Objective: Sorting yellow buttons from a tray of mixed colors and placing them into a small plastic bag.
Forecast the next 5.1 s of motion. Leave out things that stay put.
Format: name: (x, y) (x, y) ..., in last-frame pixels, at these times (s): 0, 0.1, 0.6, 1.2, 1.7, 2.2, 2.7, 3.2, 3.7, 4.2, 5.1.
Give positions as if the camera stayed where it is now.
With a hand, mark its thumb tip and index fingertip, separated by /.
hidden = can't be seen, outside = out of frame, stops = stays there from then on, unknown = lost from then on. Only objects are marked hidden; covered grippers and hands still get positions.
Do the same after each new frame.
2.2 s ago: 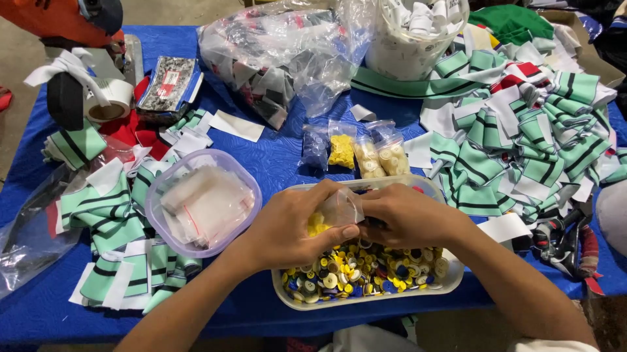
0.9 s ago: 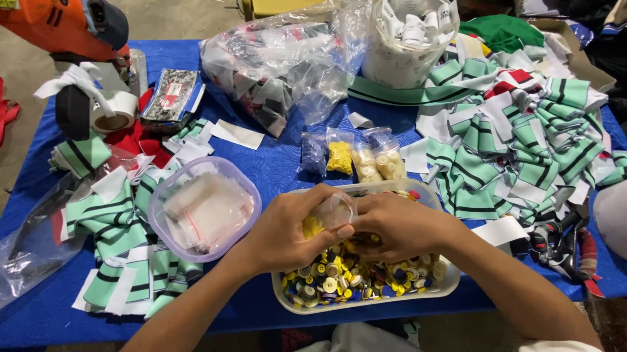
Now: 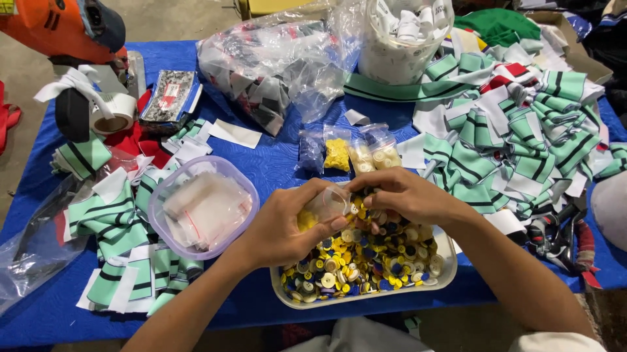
small clear plastic bag of yellow buttons: (323, 208) (323, 208) (321, 209) (325, 210) (330, 209) (331, 214) (331, 194) (335, 189) (326, 203) (325, 203) (330, 214)
left hand: (346, 225)/(347, 200) (346, 224)/(347, 199) (345, 224)/(346, 199) (346, 227)/(347, 202) (349, 228)/(341, 200) (350, 237)/(344, 200) (339, 220)/(339, 167) (334, 211)/(338, 165) (342, 221)/(342, 177) (343, 216)/(344, 178) (351, 228)/(345, 204)
right hand: (372, 198)/(346, 194) (369, 203)/(341, 199) (363, 208)/(338, 201) (360, 214)/(339, 211) (365, 194)/(351, 190) (364, 186)/(348, 189) (352, 223)/(346, 222) (349, 243)/(340, 241) (361, 206)/(338, 200) (367, 195)/(340, 193) (360, 203)/(349, 192)

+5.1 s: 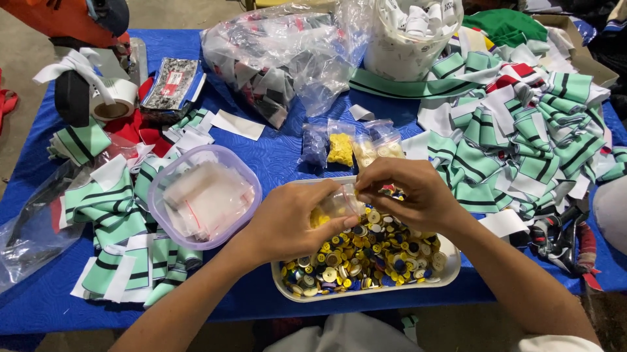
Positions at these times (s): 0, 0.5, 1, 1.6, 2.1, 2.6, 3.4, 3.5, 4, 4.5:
small clear plastic bag of yellow buttons: (334, 207) (339, 214) (337, 201) (332, 197) (333, 199) (334, 200) (334, 204) (332, 204) (335, 207) (336, 189)
left hand: (355, 222)/(349, 198) (354, 238)/(356, 201) (346, 223)/(351, 189) (348, 217)/(343, 175) (345, 212)/(347, 178) (344, 214)/(347, 180) (350, 218)/(352, 185) (350, 215)/(353, 185) (354, 218)/(356, 185) (343, 213)/(346, 165)
right hand: (365, 196)/(354, 185) (363, 182)/(350, 176) (360, 229)/(347, 221) (360, 208)/(342, 209) (377, 191)/(351, 189) (370, 203)/(344, 193) (363, 196)/(352, 197) (365, 194)/(353, 195) (369, 191)/(360, 183) (370, 186)/(357, 184)

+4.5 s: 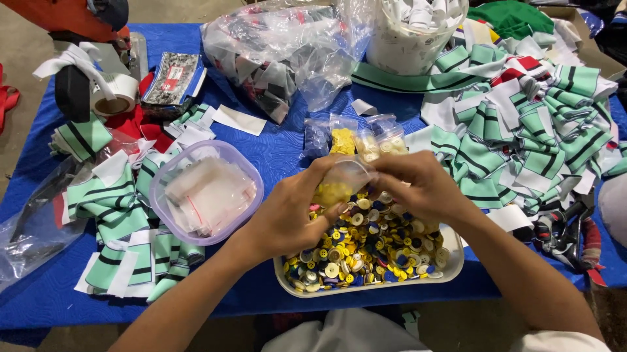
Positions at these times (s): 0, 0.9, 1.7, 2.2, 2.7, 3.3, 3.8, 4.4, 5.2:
small clear plastic bag of yellow buttons: (339, 184) (334, 178) (338, 189) (333, 186) (333, 192) (332, 196) (332, 195) (336, 203) (336, 202)
left hand: (346, 207)/(349, 160) (342, 201)/(340, 169) (349, 214)/(346, 181) (346, 208)/(345, 176) (341, 209)/(354, 177) (352, 212)/(350, 185) (351, 206)/(343, 185) (353, 221)/(349, 196) (353, 220)/(352, 191)
right hand: (373, 181)/(360, 178) (357, 262)/(340, 222) (363, 202)/(350, 199) (370, 180)/(349, 181) (373, 194)/(353, 188) (364, 197)/(354, 198) (365, 195)/(353, 194) (373, 192)/(356, 188) (362, 208)/(351, 204)

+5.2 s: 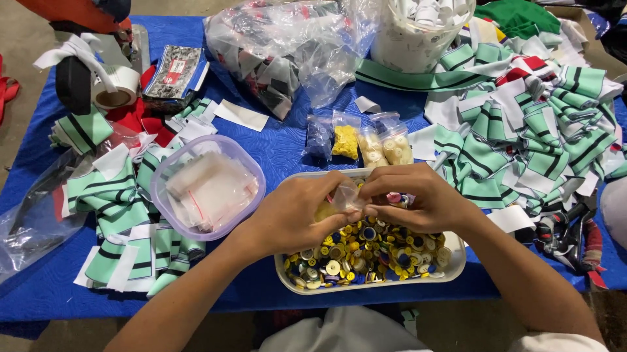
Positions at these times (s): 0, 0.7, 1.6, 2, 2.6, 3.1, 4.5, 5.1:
small clear plastic bag of yellow buttons: (339, 200) (343, 195) (350, 192) (343, 193) (339, 191) stops
left hand: (355, 219)/(355, 189) (345, 215)/(360, 175) (343, 207)/(353, 190) (345, 211)/(355, 186) (350, 213)/(348, 185) (353, 212)/(356, 170) (358, 209)/(354, 176) (357, 209)/(352, 177)
right hand: (365, 206)/(353, 203) (366, 199)/(356, 190) (368, 195)/(362, 190) (368, 190)/(356, 188) (375, 191)/(355, 177) (369, 194)/(355, 186) (359, 233)/(348, 228) (366, 210)/(356, 214)

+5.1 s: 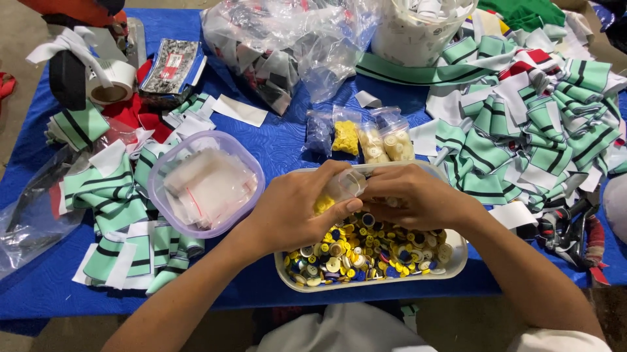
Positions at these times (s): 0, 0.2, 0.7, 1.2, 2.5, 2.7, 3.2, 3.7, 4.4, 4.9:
small clear plastic bag of yellow buttons: (337, 191) (338, 191) (342, 203) (342, 200) (331, 187) stops
left hand: (357, 206)/(353, 173) (358, 205)/(352, 172) (357, 223)/(354, 193) (362, 218)/(359, 182) (354, 198)/(349, 174) stops
right hand: (367, 207)/(356, 210) (371, 202)/(359, 204) (372, 194)/(359, 185) (492, 321)/(442, 330) (349, 264)/(325, 243) (356, 254)/(333, 245) (360, 211)/(350, 214) (362, 206)/(355, 212) (360, 184)/(354, 186) (368, 189)/(367, 182)

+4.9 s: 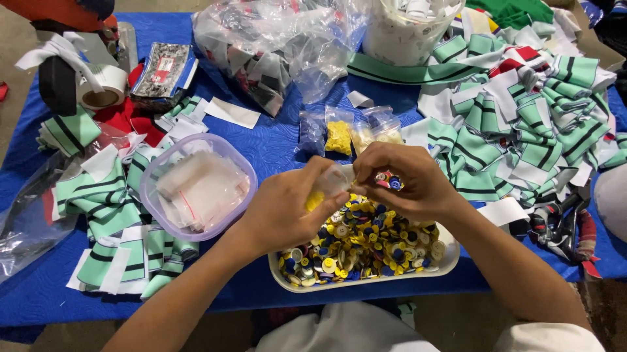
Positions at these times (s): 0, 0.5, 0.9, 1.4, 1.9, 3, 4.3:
small clear plastic bag of yellow buttons: (327, 187) (333, 198) (333, 198) (333, 199) (330, 193) (331, 189) (327, 178)
small yellow button: (355, 183) (348, 181) (341, 179) hidden hidden hidden hidden
left hand: (347, 201)/(341, 175) (345, 216)/(345, 181) (344, 216)/(348, 178) (339, 214)/(356, 167) (343, 216)/(350, 165) (342, 207)/(342, 187) (339, 196)/(340, 157)
right hand: (359, 187)/(358, 181) (357, 185)/(353, 181) (360, 178)/(350, 180) (356, 181)/(345, 179) (358, 190)/(345, 182) (359, 186)/(345, 184) (368, 176)/(357, 159)

